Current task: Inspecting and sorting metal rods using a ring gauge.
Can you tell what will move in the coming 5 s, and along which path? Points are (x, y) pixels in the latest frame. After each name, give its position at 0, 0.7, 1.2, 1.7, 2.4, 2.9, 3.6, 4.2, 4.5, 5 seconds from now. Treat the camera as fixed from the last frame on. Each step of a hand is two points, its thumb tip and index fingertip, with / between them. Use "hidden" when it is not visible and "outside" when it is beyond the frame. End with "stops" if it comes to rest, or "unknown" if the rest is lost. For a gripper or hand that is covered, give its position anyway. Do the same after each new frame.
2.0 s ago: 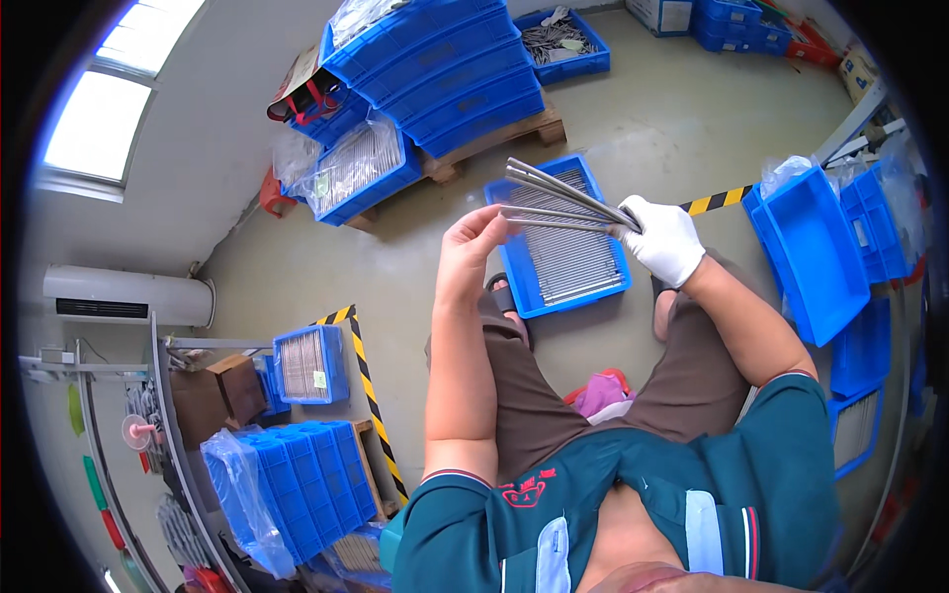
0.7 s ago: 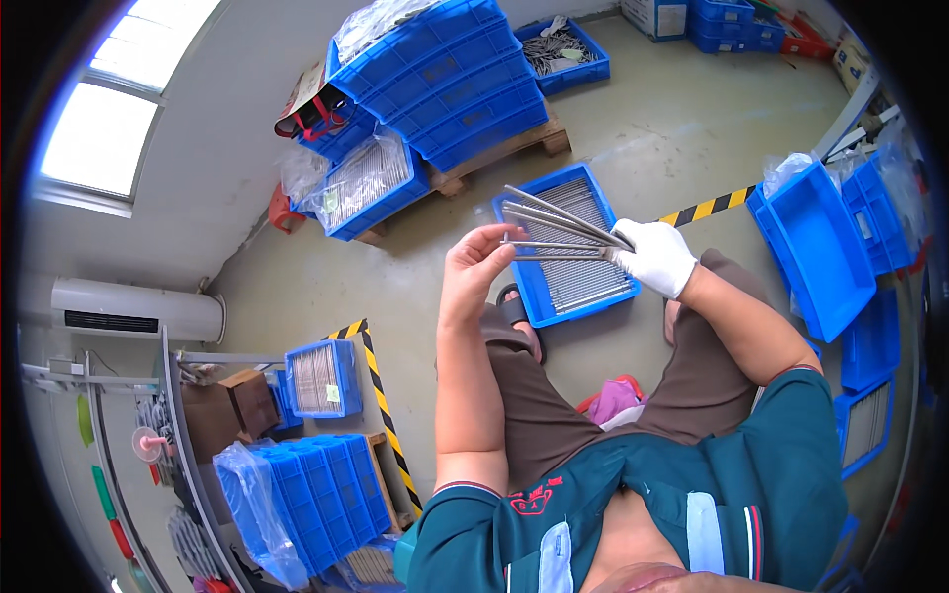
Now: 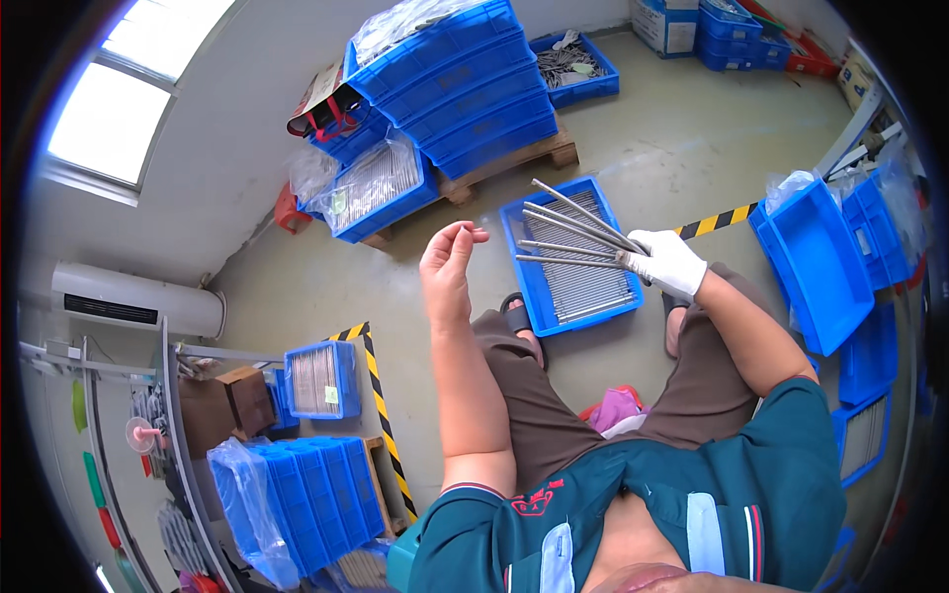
bundle of metal rods: (587, 237) (578, 256) (575, 263) (573, 265) (573, 262) (572, 262) (572, 276) (570, 287) (573, 290) (573, 302)
small metal ring gauge: (472, 230) (506, 244) (504, 252) (488, 252) (506, 252) (507, 252) (500, 250) (502, 258) (491, 243) (506, 256)
left hand: (468, 231)/(476, 224) (498, 239)/(516, 236) (506, 257)/(511, 242) (493, 257)/(497, 246) (504, 248)/(514, 248) (512, 262)/(515, 245) (500, 249)/(509, 245) (505, 266)/(510, 250) (489, 246)/(497, 239) (509, 262)/(514, 246)
right hand: (616, 255)/(632, 264) (607, 265)/(622, 278) (604, 273)/(623, 288) (603, 275)/(614, 283) (608, 270)/(622, 270) (603, 274)/(622, 279) (604, 284)/(620, 281) (598, 291)/(615, 296) (603, 297)/(618, 291) (602, 306)/(619, 299)

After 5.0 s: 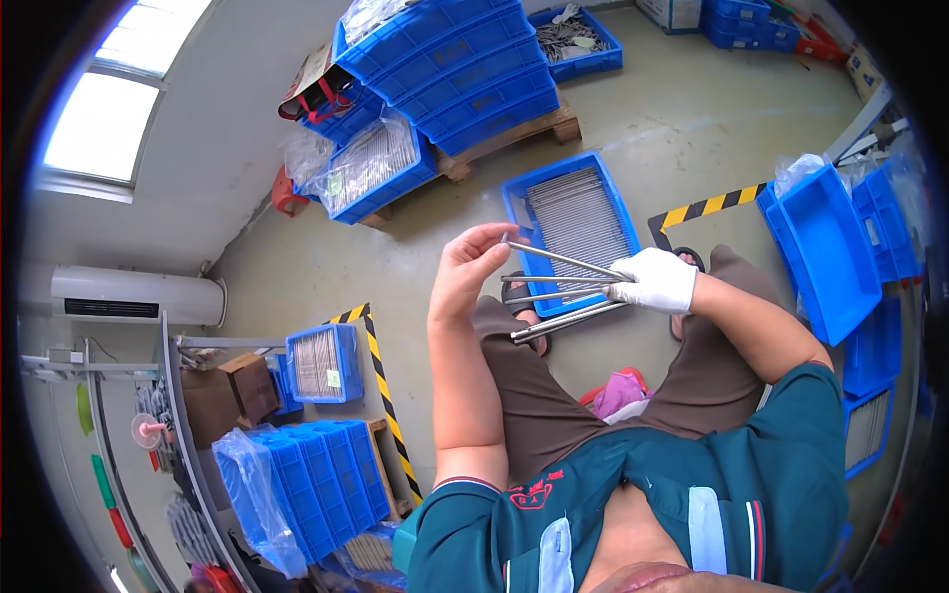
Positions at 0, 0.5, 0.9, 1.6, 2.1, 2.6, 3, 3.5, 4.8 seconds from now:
bundle of metal rods: (577, 286) (577, 297) (583, 214) (597, 267) (580, 213) (583, 210) (580, 212) (583, 202) (579, 217)
small metal ring gauge: (506, 239) (471, 227) (544, 248) hidden hidden (507, 226) (512, 223) (515, 213) (507, 225)
left hand: (508, 245)/(514, 228) (473, 235)/(484, 219) (541, 217)/(556, 218) (602, 245)/(587, 240) (532, 235)/(524, 212) (465, 213)/(509, 202) (471, 212)/(520, 197) (491, 209)/(520, 192) (509, 226)/(515, 216)
right hand: (607, 291)/(625, 283) (609, 293)/(625, 298) (599, 243)/(599, 255) (607, 270)/(596, 306) (610, 243)/(620, 255) (615, 239)/(628, 238) (614, 239)/(628, 236) (616, 227)/(631, 222) (616, 240)/(630, 235)

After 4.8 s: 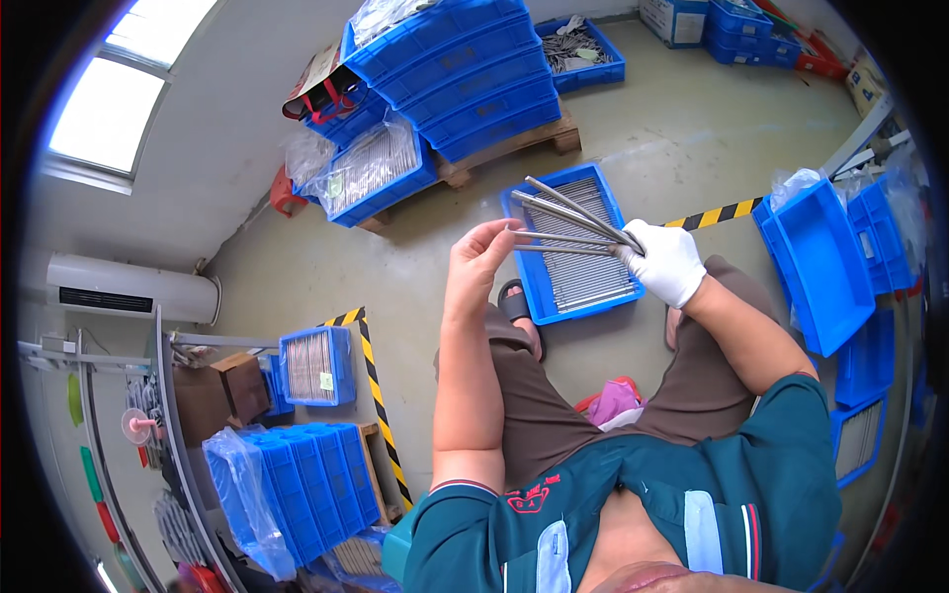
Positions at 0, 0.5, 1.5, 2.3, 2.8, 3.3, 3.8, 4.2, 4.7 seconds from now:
bundle of metal rods: (581, 225) (581, 228) (583, 233) (576, 257) (570, 262) (574, 256) (577, 252) (577, 254) (574, 268)
left hand: (512, 232)/(518, 222) (514, 238)/(517, 220) (517, 238)/(520, 226) (510, 244)/(516, 228) (516, 253)/(520, 235) (487, 229)/(510, 227) (510, 243)/(514, 232) (514, 249)/(516, 234) (503, 236)/(511, 228)
right hand: (617, 249)/(630, 244) (616, 248)/(630, 243) (613, 252)/(624, 250) (606, 278)/(620, 294) (599, 283)/(612, 293) (602, 265)/(617, 287) (607, 265)/(625, 268) (607, 265)/(626, 263) (605, 281)/(621, 281)

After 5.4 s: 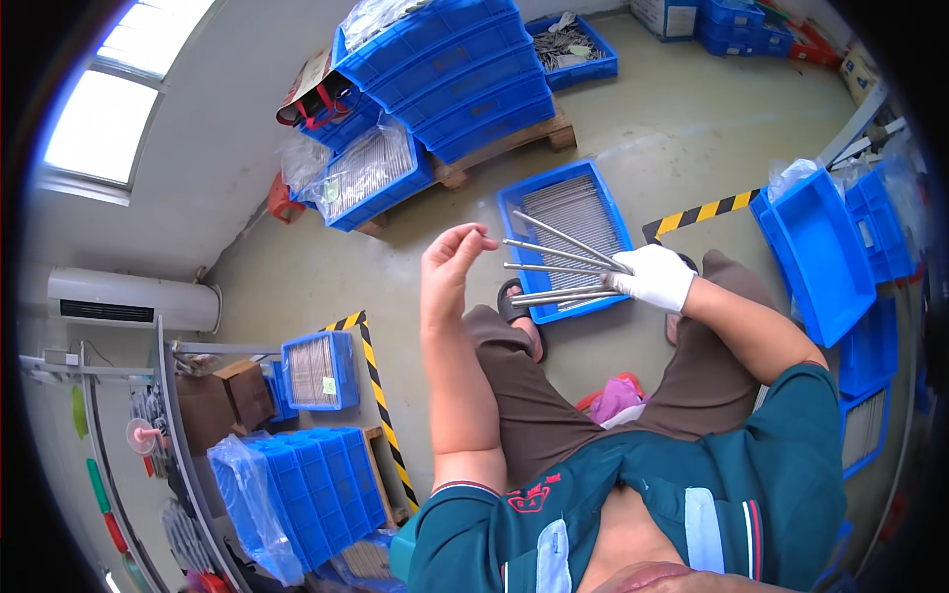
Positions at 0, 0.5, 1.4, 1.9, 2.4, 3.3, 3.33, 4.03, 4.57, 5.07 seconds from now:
bundle of metal rods: (575, 268) (573, 286) (564, 297) (794, 256) (792, 391) (754, 389) (755, 390) hidden hidden hidden
small metal ring gauge: (480, 236) (509, 239) (520, 224) (498, 193) (515, 211) (526, 217) (527, 218) stops
left hand: (486, 236)/(492, 229) (509, 241)/(515, 231) (507, 214)/(534, 218) (472, 186)/(510, 180) (512, 201)/(541, 205) (514, 204)/(535, 213) (516, 204)/(536, 213) (519, 207)/(541, 214) stops
right hand: (605, 280)/(622, 281) (601, 298)/(617, 296) (593, 326)/(596, 340) (798, 232)/(782, 247) (807, 380)/(801, 390) (740, 386)/(753, 391) (741, 386)/(754, 391) (750, 392)/(758, 398) (736, 389)/(744, 391) (742, 392)/(746, 394)

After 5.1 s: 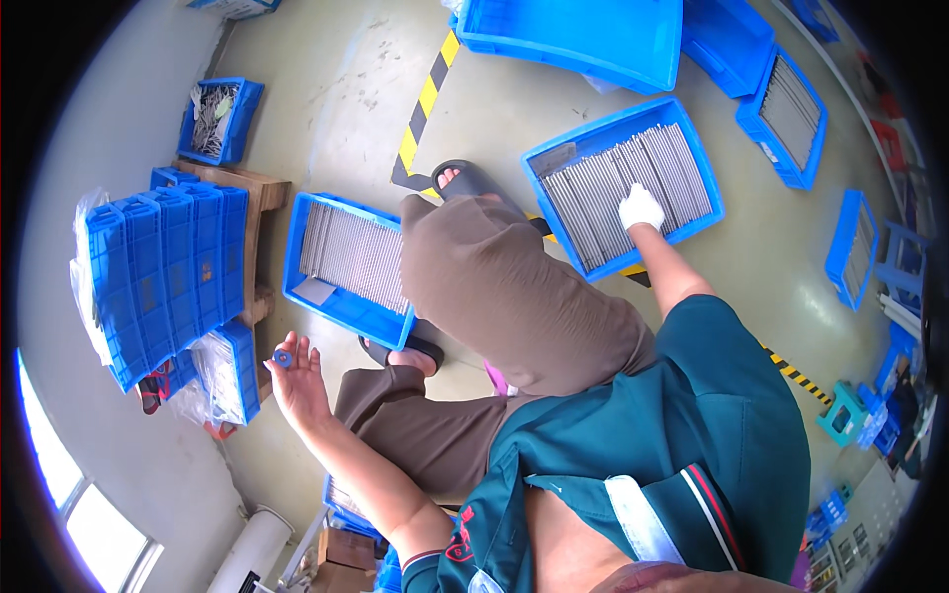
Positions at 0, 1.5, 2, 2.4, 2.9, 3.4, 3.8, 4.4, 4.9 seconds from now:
small metal ring gauge: (282, 359) (284, 354) (276, 372) (271, 396) (275, 470) (278, 477) (272, 477) (273, 480) (271, 463)
bundle of metal rods: hidden hidden hidden hidden hidden hidden (336, 227) (346, 242) (368, 229)
left hand: (266, 366)/(283, 346) (267, 361)/(283, 342) (257, 385)/(273, 358) (257, 411)/(269, 382) (271, 484)/(269, 457) (273, 493)/(275, 466) (269, 491)/(270, 467) (270, 492)/(270, 466) (265, 474)/(266, 448)
right hand: (628, 198)/(635, 195) (659, 191)/(665, 180) (641, 174)/(644, 174) (439, 90)/(434, 80) (331, 219)/(330, 214) (338, 211)/(333, 207) (341, 213)/(343, 209) (355, 225)/(357, 220) (367, 212)/(369, 207)

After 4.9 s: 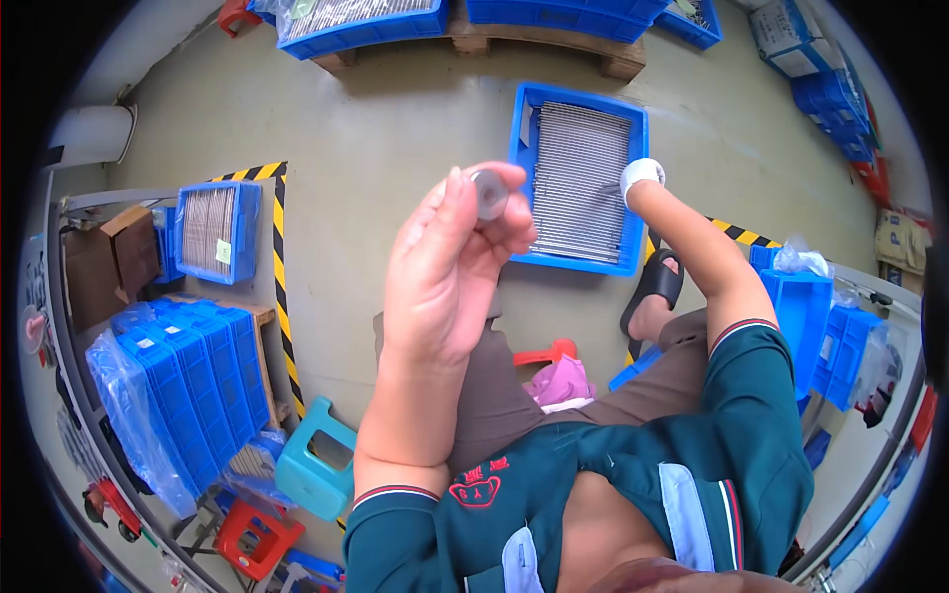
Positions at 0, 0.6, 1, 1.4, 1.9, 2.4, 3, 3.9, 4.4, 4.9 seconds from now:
small metal ring gauge: (488, 194) (512, 168) (556, 142) (564, 147) (583, 161) (611, 182) (601, 195) (594, 187) (606, 199) (546, 144)
bundle of metal rods: (615, 188) (623, 200) (749, 178) (713, 196) (727, 219) (691, 221) (693, 230) (675, 232) (676, 237) (676, 248)
left hand: (443, 174)/(515, 175) (486, 143)/(537, 155) (533, 117)/(568, 132) (554, 123)/(579, 138) (570, 148)/(598, 158) (601, 173)/(621, 175) (604, 195)/(608, 183) (601, 188)/(602, 163) (614, 218)/(622, 183) (556, 155)/(563, 143)
right hand: (638, 190)/(640, 190) (633, 213)/(647, 213) (740, 208)/(724, 232) (719, 254)/(713, 254) (736, 273)/(716, 283) (711, 275)/(711, 271) (711, 276)/(718, 275) (695, 276)/(705, 277) (695, 281)/(705, 283) (699, 290)/(692, 304)

